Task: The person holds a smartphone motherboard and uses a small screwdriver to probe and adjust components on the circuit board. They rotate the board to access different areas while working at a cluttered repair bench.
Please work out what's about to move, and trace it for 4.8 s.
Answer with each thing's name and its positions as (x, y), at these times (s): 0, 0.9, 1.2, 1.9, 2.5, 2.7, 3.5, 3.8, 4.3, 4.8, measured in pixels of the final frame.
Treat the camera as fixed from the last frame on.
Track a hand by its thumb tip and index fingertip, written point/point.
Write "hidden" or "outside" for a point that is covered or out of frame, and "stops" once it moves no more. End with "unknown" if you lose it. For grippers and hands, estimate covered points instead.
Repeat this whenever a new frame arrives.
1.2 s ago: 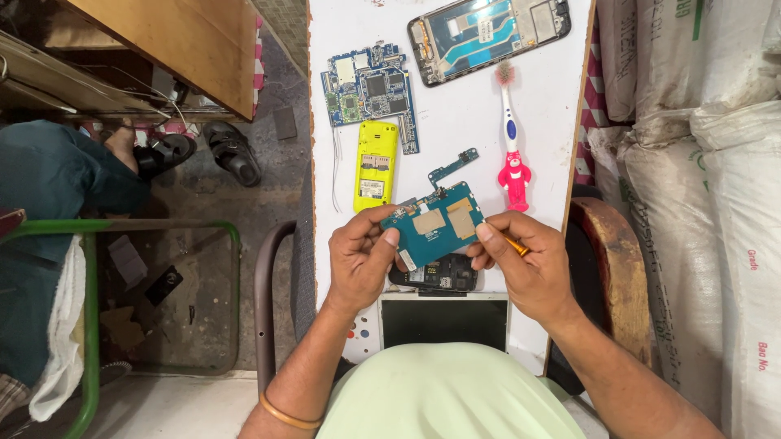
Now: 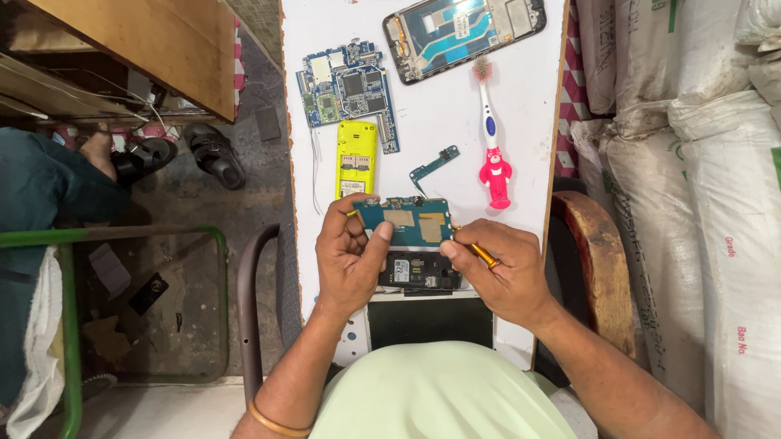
small gold screwdriver: (472, 246) (470, 249) (472, 249) (475, 246) (470, 241) (471, 236) (473, 233) (472, 223) stops
right hand: (446, 249)/(452, 245) (443, 251)/(446, 247) (445, 250)/(446, 248) (449, 248)/(446, 246) (445, 244)/(449, 239) (446, 244)/(450, 233) (451, 234)/(451, 231) stops

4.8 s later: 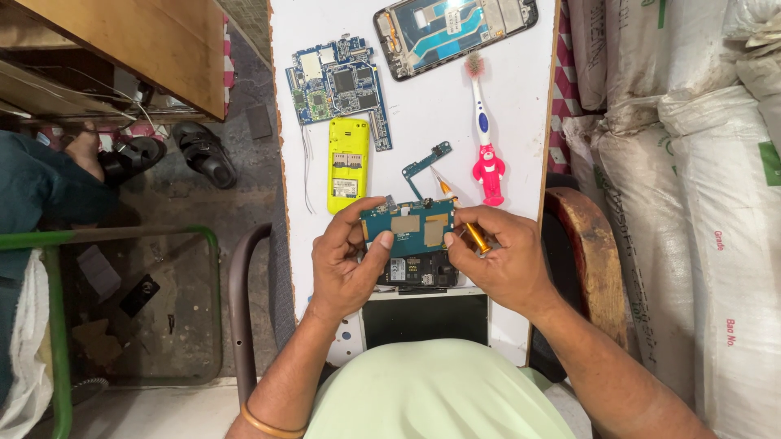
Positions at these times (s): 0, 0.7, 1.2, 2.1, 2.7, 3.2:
teal smartphone motherboard: (408, 227) (419, 236) (412, 228) (403, 204) (405, 208) (427, 212)
small gold screwdriver: (465, 221) (469, 214) (468, 210) (472, 216) (475, 217) (492, 219)
left hand: (387, 235)/(380, 200) (396, 245)/(395, 210) (391, 236)/(384, 199) (403, 232)/(358, 165) (413, 246)/(373, 178) (428, 285)/(364, 183)
right hand: (447, 239)/(451, 223) (441, 240)/(449, 223) (456, 221)/(450, 216) (455, 226)/(451, 215) (460, 224)/(455, 215) (472, 217)/(462, 216)

